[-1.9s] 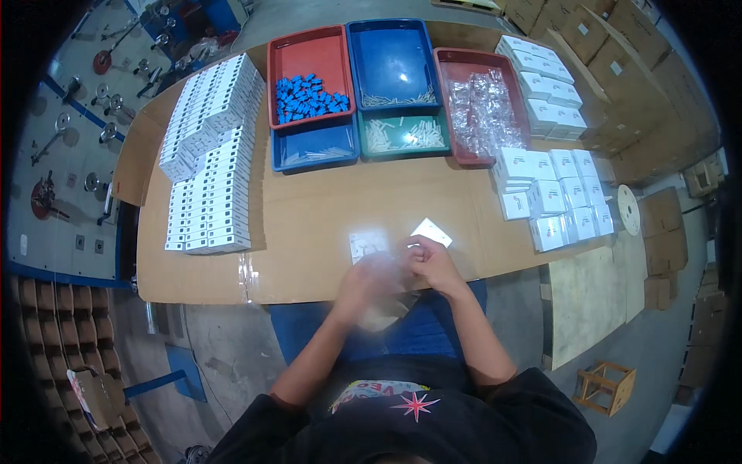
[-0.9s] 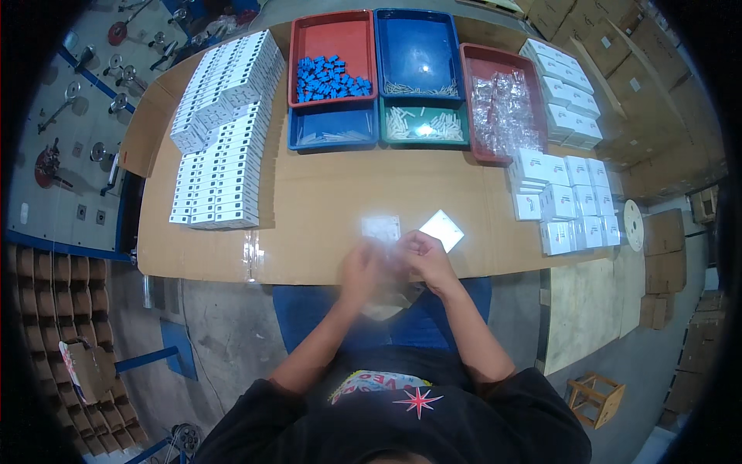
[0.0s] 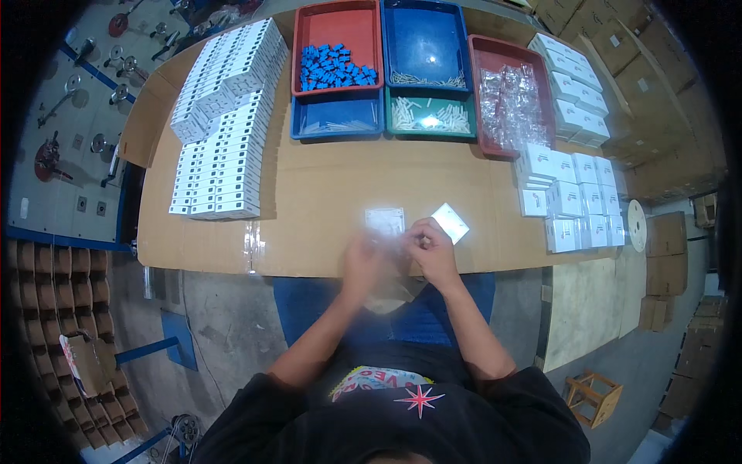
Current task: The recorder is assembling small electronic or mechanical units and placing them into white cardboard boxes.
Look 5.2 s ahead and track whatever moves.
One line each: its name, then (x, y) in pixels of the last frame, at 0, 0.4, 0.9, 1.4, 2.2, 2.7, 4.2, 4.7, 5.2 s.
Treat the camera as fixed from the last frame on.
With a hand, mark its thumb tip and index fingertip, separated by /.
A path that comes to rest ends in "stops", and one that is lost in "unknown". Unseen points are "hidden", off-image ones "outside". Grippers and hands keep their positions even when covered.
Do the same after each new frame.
small clear plastic bag: (394, 245) (393, 246) (393, 245) (394, 238) (392, 233) (374, 236) stops
white plastic wall plugs: hidden hidden hidden hidden hidden hidden hidden (419, 106) (417, 141)
left hand: (385, 240)/(379, 239) (387, 241)/(382, 244) (383, 239)/(382, 239) (386, 238)/(388, 231) (383, 235)/(387, 231) (366, 237)/(369, 235) (360, 233)/(363, 235) stops
right hand: (400, 241)/(403, 238) (403, 245)/(408, 241) (401, 246)/(403, 242) (405, 244)/(400, 232) (417, 228)/(408, 216) (428, 128)/(426, 123) (411, 106)/(411, 105) (419, 106)/(420, 106) (419, 146)/(422, 143)

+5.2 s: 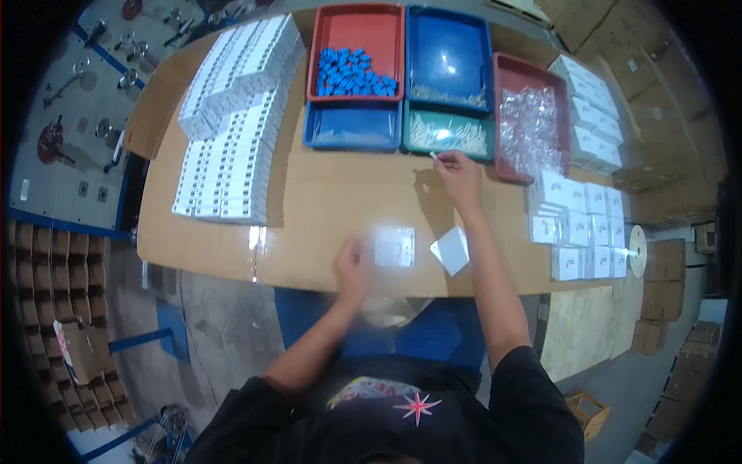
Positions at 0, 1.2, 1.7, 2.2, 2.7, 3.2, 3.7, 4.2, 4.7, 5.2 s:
small clear plastic bag: (377, 249) (389, 249) (391, 251) (392, 250) (389, 250) (391, 248) (395, 250) (381, 250) (381, 257) (381, 258)
white plastic wall plugs: (435, 157) (394, 244) (388, 243) hidden hidden hidden hidden hidden hidden hidden
left hand: (365, 242)/(368, 242) (382, 244)/(382, 234) (390, 250)/(385, 235) (386, 248)/(383, 232) (378, 241)/(383, 232) (385, 244)/(388, 238) (379, 239)/(388, 238) (368, 242)/(377, 243) (367, 249)/(373, 250) (367, 252)/(373, 254)
right hand: (437, 162)/(439, 159) (398, 241)/(396, 242) (400, 246)/(396, 240) (397, 243)/(396, 239) (396, 249)/(397, 243) (397, 242)/(399, 239) (402, 239)/(400, 234) (439, 147)/(438, 144) (444, 90)/(440, 86) (437, 90)/(434, 89)

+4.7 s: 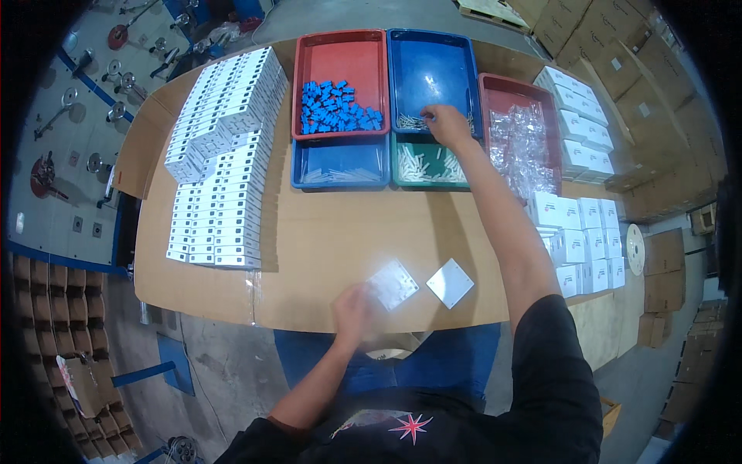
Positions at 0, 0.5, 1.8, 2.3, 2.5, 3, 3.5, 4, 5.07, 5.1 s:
small clear plastic bag: (377, 295) (377, 295) (377, 295) (377, 294) (376, 296) (378, 293) (376, 288) (378, 279) (388, 284) (388, 284)
small metal screws: hidden hidden hidden hidden hidden (424, 114) (434, 155) (413, 243) hidden hidden
left hand: (362, 288)/(369, 288) (363, 291)/(369, 291) (364, 291)/(369, 292) (364, 291)/(370, 291) (364, 291)/(370, 291) (365, 289)/(371, 289) (364, 288)/(370, 287) (368, 277)/(371, 271) (374, 282)/(380, 273) (374, 281)/(379, 273)
right hand: (428, 119)/(423, 114) (421, 118)/(418, 117) (421, 117)/(420, 113) (424, 114)/(424, 109) (422, 115)/(423, 111) (425, 113)/(428, 110) (431, 158)/(431, 154) (420, 245)/(415, 238) (396, 277)/(397, 272) (396, 278)/(397, 273)

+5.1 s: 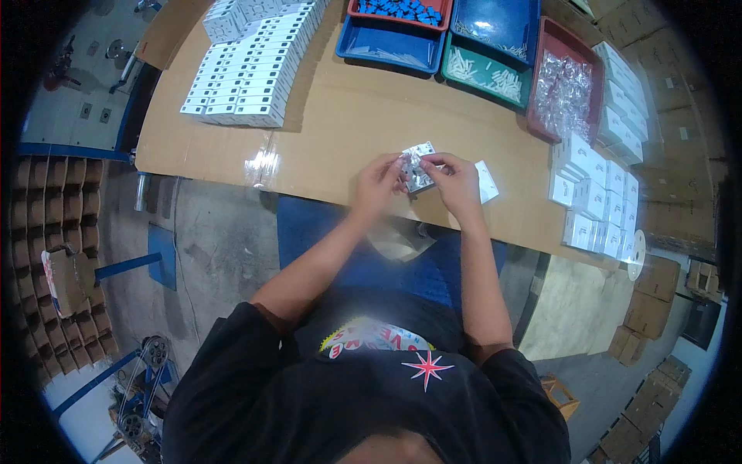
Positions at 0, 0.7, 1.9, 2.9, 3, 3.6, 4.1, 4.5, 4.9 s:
small clear plastic bag: (413, 169) (412, 170) (406, 172) (412, 168) (411, 167) (397, 163) (396, 176) stops
thin translucent plastic strip: hidden hidden hidden hidden hidden hidden hidden (412, 57) (425, 84)
left hand: (399, 163)/(406, 158) (402, 166)/(408, 158) (395, 162)/(402, 159) (398, 157)/(410, 155) (397, 156)/(408, 154) (385, 157)/(394, 160) (384, 170)/(390, 173) (383, 170)/(391, 175) (380, 165)/(391, 171)
right hand: (424, 163)/(424, 161) (425, 169)/(425, 167) (413, 177)/(412, 166) (418, 162)/(421, 157) (416, 163)/(418, 158) (426, 58)/(426, 56) (421, 62)/(420, 65) (421, 62)/(417, 58) (429, 81)/(431, 76)

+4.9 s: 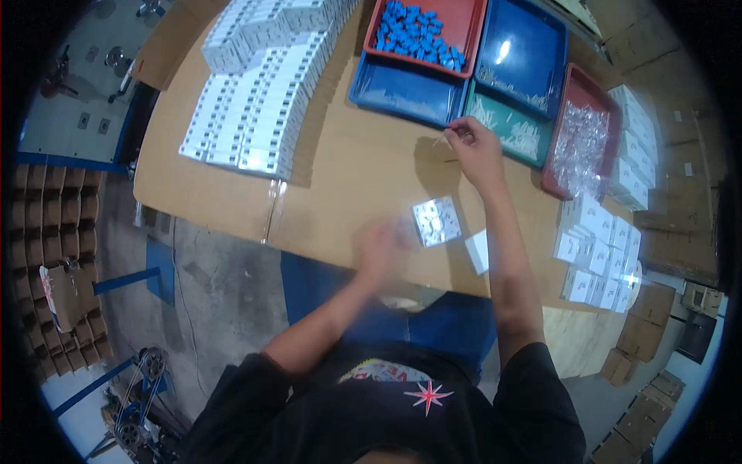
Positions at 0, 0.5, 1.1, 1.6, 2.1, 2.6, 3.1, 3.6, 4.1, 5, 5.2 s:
small clear plastic bag: (407, 230) (412, 232) (420, 246) (414, 246) (428, 243) (425, 246) (425, 253) (420, 251) (433, 244) (437, 228) (442, 222)
thin translucent plastic strip: (444, 139) (430, 227) hidden hidden hidden hidden hidden hidden hidden hidden hidden
left hand: (391, 220)/(401, 225) (400, 217)/(411, 226) (412, 233)/(418, 229) (409, 231)/(415, 226) (414, 234)/(418, 225) (417, 238)/(420, 231) (418, 241)/(421, 238) (416, 238)/(420, 237) (419, 240)/(420, 224) (429, 252)/(435, 227) (430, 253)/(435, 226)
right hand: (449, 136)/(450, 130) (440, 228)/(442, 223) (431, 234)/(434, 228) (422, 247)/(424, 240) (440, 240)/(439, 230) (432, 244)/(432, 238) (430, 246)/(431, 241) (428, 245)/(429, 244) (446, 238)/(444, 233) (444, 221)/(444, 215) (445, 219)/(443, 214)

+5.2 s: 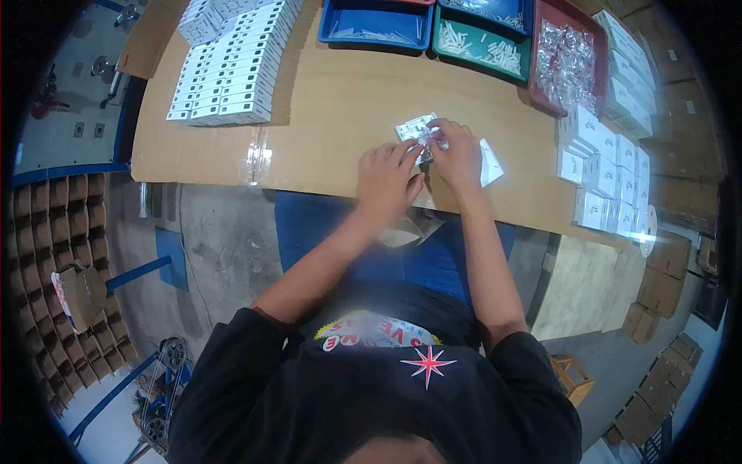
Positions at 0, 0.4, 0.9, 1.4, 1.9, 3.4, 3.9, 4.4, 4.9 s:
small blue connector: hidden hidden hidden hidden hidden (432, 2) (438, 91) (408, 130) (409, 128)
left hand: (420, 178)/(420, 148) (417, 178)/(415, 146) (413, 178)/(417, 147) (415, 178)/(415, 150) (417, 178)/(414, 147) (332, 211)/(331, 211) (332, 213)/(329, 211) (402, 173)/(390, 148) (413, 155)/(398, 129)
right hand: (431, 141)/(429, 138) (432, 150)/(434, 143) (425, 162)/(431, 150) (426, 159)/(431, 142) (432, 144)/(433, 130) (438, 10)/(441, 0) (440, 105)/(447, 99) (414, 141)/(415, 124) (414, 137)/(413, 123)

